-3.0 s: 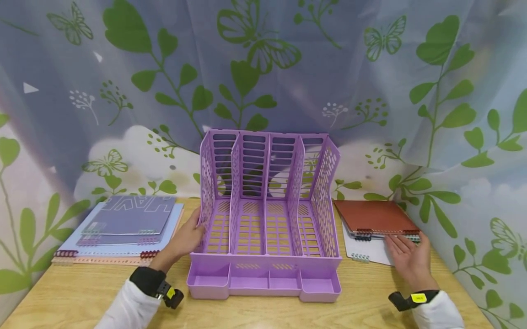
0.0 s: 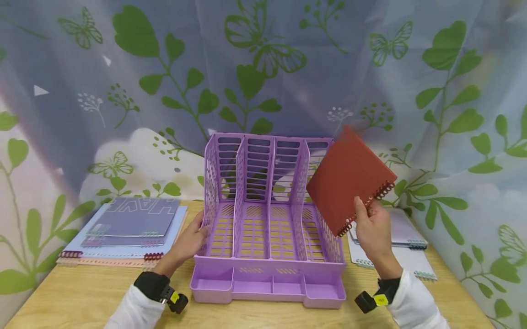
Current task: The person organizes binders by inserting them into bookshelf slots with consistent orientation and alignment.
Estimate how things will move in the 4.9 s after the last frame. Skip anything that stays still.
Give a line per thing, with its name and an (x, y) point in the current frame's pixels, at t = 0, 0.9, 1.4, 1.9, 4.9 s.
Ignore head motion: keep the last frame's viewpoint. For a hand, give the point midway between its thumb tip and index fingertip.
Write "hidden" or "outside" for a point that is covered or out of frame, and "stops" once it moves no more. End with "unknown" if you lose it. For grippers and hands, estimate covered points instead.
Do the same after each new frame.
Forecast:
red spiral notebook: (350, 181) (311, 202) stops
right hand: (350, 196) (305, 205) (307, 212) (334, 204) unknown

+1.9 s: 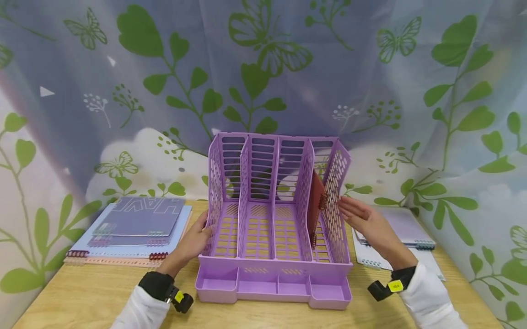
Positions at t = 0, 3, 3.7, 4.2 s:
pale lavender translucent notebook: (401, 226) hidden (371, 178) (327, 183)

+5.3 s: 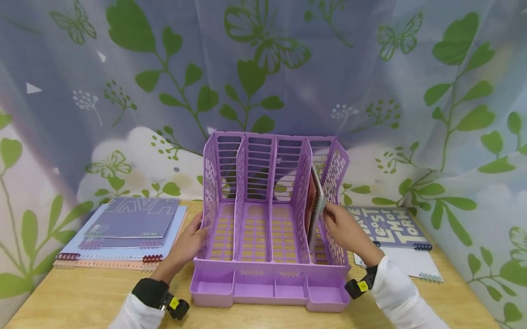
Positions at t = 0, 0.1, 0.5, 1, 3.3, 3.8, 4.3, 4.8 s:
purple notebook with bold cream lettering: (389, 227) (389, 227) (389, 227) (389, 227) hidden hidden (367, 200) (308, 186)
right hand: (319, 205) (323, 203) (371, 212) (403, 251) unknown

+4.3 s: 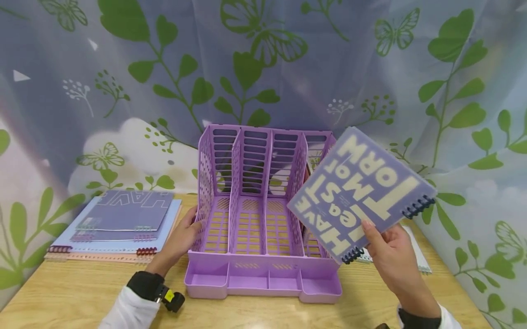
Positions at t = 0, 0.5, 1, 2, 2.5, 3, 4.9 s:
purple notebook with bold cream lettering: (361, 194) (302, 180) (277, 175) (274, 191) (271, 197) stops
white notebook with mint rings: (411, 249) (411, 249) (411, 249) (411, 249) (411, 249) (411, 249) (372, 214)
right hand: (355, 212) (305, 196) (276, 193) (273, 205) (344, 218) (394, 263) (371, 217)

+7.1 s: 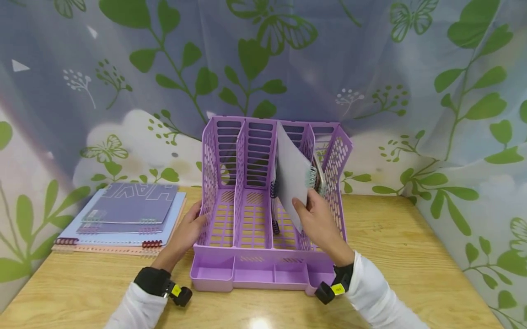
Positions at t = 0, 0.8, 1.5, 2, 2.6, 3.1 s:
white notebook with mint rings: (292, 178) (283, 187) stops
right hand: (292, 193) (284, 192) (278, 202) (295, 199) (341, 208) (333, 210)

